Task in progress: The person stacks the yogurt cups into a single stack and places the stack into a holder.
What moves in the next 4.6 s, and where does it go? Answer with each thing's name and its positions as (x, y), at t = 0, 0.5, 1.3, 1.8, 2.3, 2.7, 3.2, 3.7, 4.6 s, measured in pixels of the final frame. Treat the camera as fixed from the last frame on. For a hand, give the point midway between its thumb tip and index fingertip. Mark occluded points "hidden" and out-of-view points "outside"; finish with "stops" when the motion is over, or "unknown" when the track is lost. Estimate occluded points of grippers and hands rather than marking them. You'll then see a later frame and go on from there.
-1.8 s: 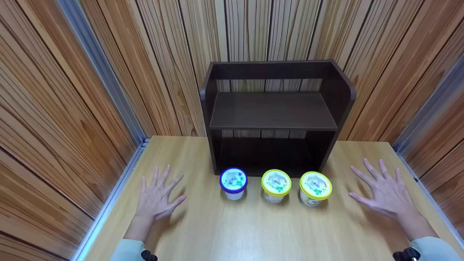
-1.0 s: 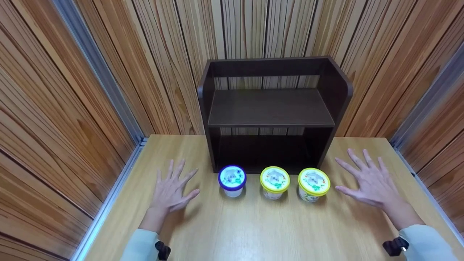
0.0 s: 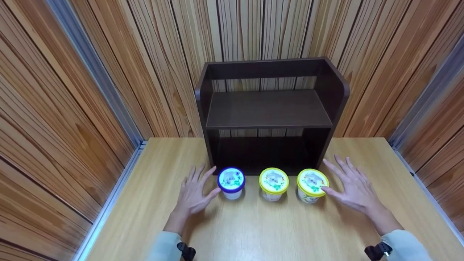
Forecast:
yogurt cup with yellow lid: (312, 186) (312, 186) (312, 185) (312, 185) (312, 183) (312, 175) (311, 165) (303, 160) (283, 160)
left hand: (221, 179) (228, 177) stops
right hand: (326, 176) (323, 176) (318, 182) (317, 183) (317, 181) (317, 174) (316, 165) (308, 160) (289, 161)

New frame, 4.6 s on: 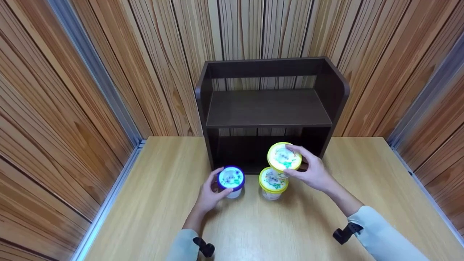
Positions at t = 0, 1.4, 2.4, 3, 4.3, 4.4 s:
yogurt cup with yellow lid: (283, 159) (256, 164) (240, 163) (234, 165) (231, 168) (231, 168)
right hand: (288, 160) (261, 164) (245, 162) (239, 163) stops

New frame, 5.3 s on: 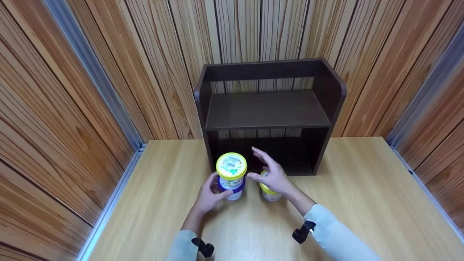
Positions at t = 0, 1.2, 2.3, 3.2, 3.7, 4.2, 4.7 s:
yogurt cup with yellow lid: (270, 188) (270, 188) (273, 185) (272, 184) (273, 183) (274, 176) (274, 171)
right hand: (254, 161) (275, 168) (276, 183) (275, 186) (275, 185) (276, 178) (277, 173)

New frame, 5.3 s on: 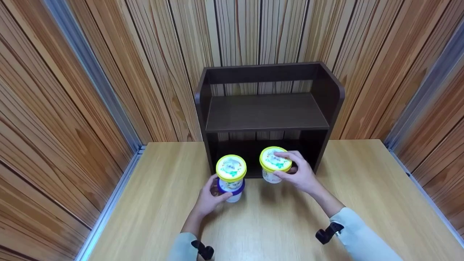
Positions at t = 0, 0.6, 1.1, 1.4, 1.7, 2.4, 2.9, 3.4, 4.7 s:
yogurt cup with yellow lid: (275, 164) (273, 156) (268, 153) (264, 152) (258, 151) (243, 149) (237, 149) (233, 154) (229, 155)
right hand: (278, 164) (276, 156) (272, 153) (267, 152) (261, 152) (247, 150) (241, 149) (236, 153) (235, 154)

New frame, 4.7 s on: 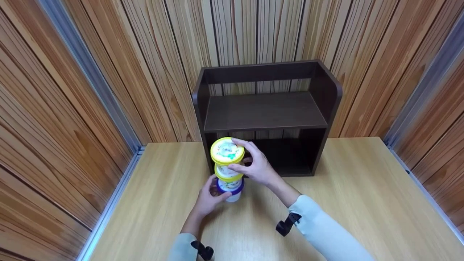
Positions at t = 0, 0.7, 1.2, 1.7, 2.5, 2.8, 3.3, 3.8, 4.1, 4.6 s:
right hand: (233, 154) (243, 153) (249, 160) (250, 172) (248, 182) (246, 183) (241, 184) stops

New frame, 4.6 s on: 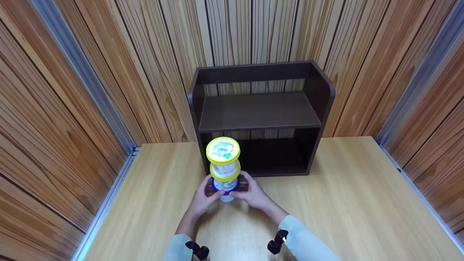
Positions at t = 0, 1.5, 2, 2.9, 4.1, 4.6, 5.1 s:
left hand: (223, 182) (198, 144) (194, 123) (199, 98) (198, 102) stops

